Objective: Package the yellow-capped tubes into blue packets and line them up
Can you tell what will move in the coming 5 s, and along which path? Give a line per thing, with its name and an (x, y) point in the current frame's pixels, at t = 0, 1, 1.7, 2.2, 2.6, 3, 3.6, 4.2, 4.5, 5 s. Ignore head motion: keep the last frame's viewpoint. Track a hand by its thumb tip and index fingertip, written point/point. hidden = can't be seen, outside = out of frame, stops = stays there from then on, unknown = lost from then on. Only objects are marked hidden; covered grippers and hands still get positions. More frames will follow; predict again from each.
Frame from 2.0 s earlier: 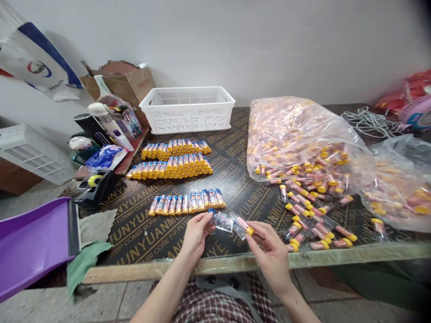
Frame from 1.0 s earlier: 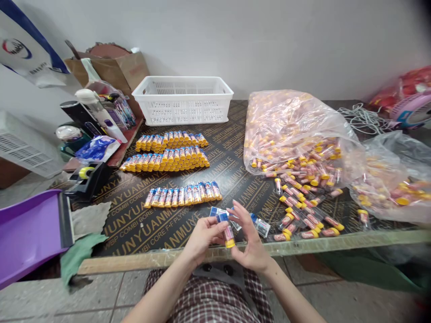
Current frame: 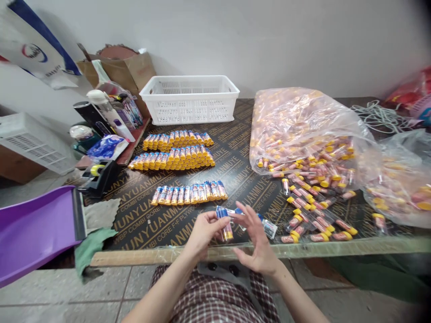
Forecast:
yellow-capped pink tube: hidden (292, 213) (246, 210) (233, 217) (230, 227) (234, 237) (234, 236) (178, 192) hidden hidden
blue and clear packet: hidden (220, 212) (220, 209) (214, 209) (227, 218) (233, 229) (232, 229) (177, 189) hidden hidden
blue and clear packet: hidden hidden hidden hidden hidden hidden hidden (216, 212) (215, 222) (217, 223)
stack of blue and clear packets: (222, 212) (222, 212) (222, 212) (222, 212) (222, 212) (222, 212) (222, 212) (216, 212) (216, 223) (219, 225)
left hand: (228, 216)/(225, 218) (216, 213)/(212, 214) (217, 205)/(214, 206) (208, 201)/(209, 207) (229, 215)/(228, 212) (238, 227)/(235, 228) (237, 226)/(233, 228) (186, 186)/(179, 187) (202, 199)/(196, 203) (209, 221)/(207, 225)
right hand: (239, 245)/(246, 208) (284, 211)/(292, 203) (253, 222)/(251, 213) (243, 232)/(238, 222) (239, 236)/(237, 213) (241, 249)/(237, 213) (240, 249)/(239, 211) (219, 229)/(216, 212) (221, 241)/(215, 224) (290, 209)/(291, 203)

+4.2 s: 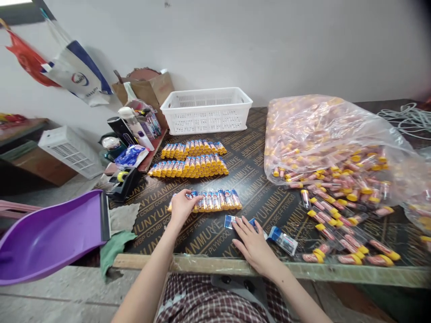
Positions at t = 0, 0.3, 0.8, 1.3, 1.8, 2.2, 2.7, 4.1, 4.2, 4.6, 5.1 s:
yellow-capped pink tube: hidden hidden (326, 229) (330, 224) (259, 237) (245, 239) (254, 260) (193, 202) (188, 203) hidden hidden
blue and clear packet: (230, 222) (230, 233) (232, 234) (229, 225) (229, 224) (236, 229) (251, 249) (193, 198) (187, 200) hidden hidden
stack of blue and clear packets: (231, 223) (230, 234) (234, 236) stops
left hand: (201, 194)/(194, 195) (217, 208)/(210, 212) (223, 231)/(221, 235) (232, 229)/(225, 224) (227, 219)/(226, 226) (232, 222)/(233, 218) (256, 249)/(256, 249) (199, 195)/(190, 198) (197, 196)/(186, 198) unknown
right hand: (234, 240)/(230, 222) (236, 253)/(230, 235) (313, 224)/(312, 217) (323, 221)/(324, 207) (270, 252)/(267, 240) (259, 256)/(251, 246) (263, 274)/(253, 234) (295, 219)/(296, 223) (300, 217)/(301, 221) outside outside

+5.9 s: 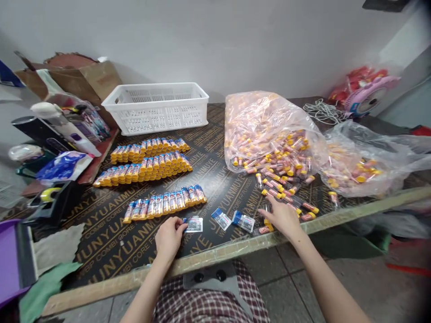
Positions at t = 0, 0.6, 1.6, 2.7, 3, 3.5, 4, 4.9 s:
yellow-capped pink tube: (267, 221) (235, 223) (217, 220) (208, 240) (212, 246) (213, 245) (145, 209) hidden
blue and clear packet: (193, 224) (194, 222) (195, 224) (205, 232) (210, 237) (211, 237) (144, 204) hidden
left hand: (186, 224)/(184, 227) (194, 221)/(191, 220) (192, 219)/(189, 219) (206, 228)/(209, 231) (212, 234)/(214, 236) (213, 234)/(215, 235) (152, 200)/(146, 206) (191, 225)/(185, 228)
right hand: (263, 207)/(266, 200) (228, 220)/(228, 213) (224, 230)/(219, 220) (217, 247)/(214, 216) (220, 256)/(211, 219) (219, 257)/(214, 218) (231, 234)/(234, 206) (265, 195)/(267, 193)

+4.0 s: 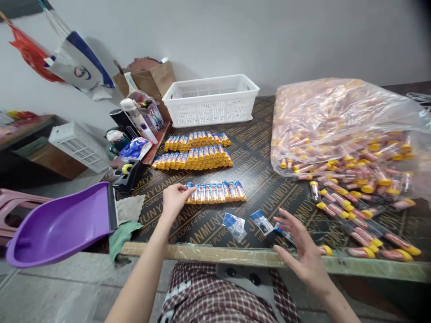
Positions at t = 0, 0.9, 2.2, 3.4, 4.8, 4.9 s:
yellow-capped pink tube: hidden (326, 208) (248, 229) (256, 246) hidden hidden
blue and clear packet: (233, 223) (236, 223) (242, 218) (255, 236) hidden hidden
stack of blue and clear packets: (235, 228) (235, 228) (235, 228) (235, 228) (244, 238) (243, 238)
left hand: (196, 188)/(191, 192) (230, 221)/(223, 222) (237, 210)/(238, 207) (261, 236)/(254, 239) (234, 227)/(234, 227) (236, 230)/(237, 228)
right hand: (277, 243)/(284, 213) (323, 210)/(326, 208) (262, 242)/(253, 233) (260, 261)/(263, 220) (314, 190)/(316, 185) (311, 189)/(312, 182)

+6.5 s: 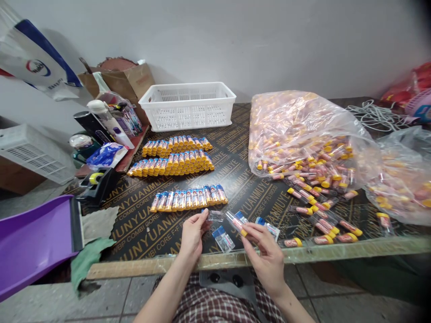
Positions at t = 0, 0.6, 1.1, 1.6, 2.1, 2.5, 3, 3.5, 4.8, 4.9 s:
yellow-capped pink tube: (236, 224) (231, 237) (237, 245) (237, 242) (216, 196) (221, 194) hidden hidden hidden hidden
blue and clear packet: (215, 216) (226, 227) (234, 236) (234, 234) (214, 191) (219, 189) hidden hidden hidden hidden
yellow-capped pink tube: hidden hidden hidden hidden hidden hidden (296, 194) (298, 207) (230, 228) (227, 226)
blue and clear packet: hidden hidden hidden hidden hidden hidden (221, 235) (218, 232) (217, 218) (219, 218)
left hand: (210, 211)/(209, 217) (229, 226)/(231, 223) (240, 238)/(240, 239) (241, 235)/(239, 239) (221, 193)/(217, 190) (223, 185)/(215, 177) (215, 232)/(211, 234) (215, 229)/(212, 224) (211, 209)/(211, 214) (216, 211)/(215, 212)
right hand: (246, 239)/(242, 228) (240, 246)/(237, 220) (242, 257)/(239, 219) (241, 256)/(241, 217) (238, 195)/(239, 183) (233, 189)/(232, 183) (289, 194)/(288, 188) (291, 206)/(290, 205) (240, 239)/(233, 228) (240, 239)/(231, 228)

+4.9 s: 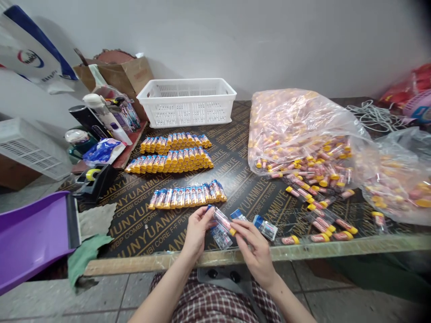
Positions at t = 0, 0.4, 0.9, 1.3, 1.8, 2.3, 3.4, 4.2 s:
yellow-capped pink tube: (226, 223) (235, 241) (237, 242) (233, 234) (212, 192) hidden hidden hidden
blue and clear packet: (218, 215) (231, 230) (235, 233) (230, 226) (211, 187) hidden hidden hidden
yellow-capped pink tube: hidden hidden hidden hidden hidden (291, 189) (244, 225) (230, 232)
blue and clear packet: hidden hidden hidden hidden (221, 229) (220, 225) (216, 215) (215, 219)
left hand: (215, 209)/(214, 210) (236, 231)/(236, 230) (240, 235)/(238, 233) (233, 223)/(230, 222) (217, 184)/(208, 178) (213, 226)/(209, 226) (212, 208)/(210, 214) (209, 209)/(209, 215)
right hand: (239, 237)/(230, 226) (240, 250)/(238, 214) (243, 255)/(240, 216) (238, 251)/(241, 211) (246, 231)/(251, 203) (285, 184)/(292, 180) (251, 235)/(246, 224) (238, 245)/(229, 233)

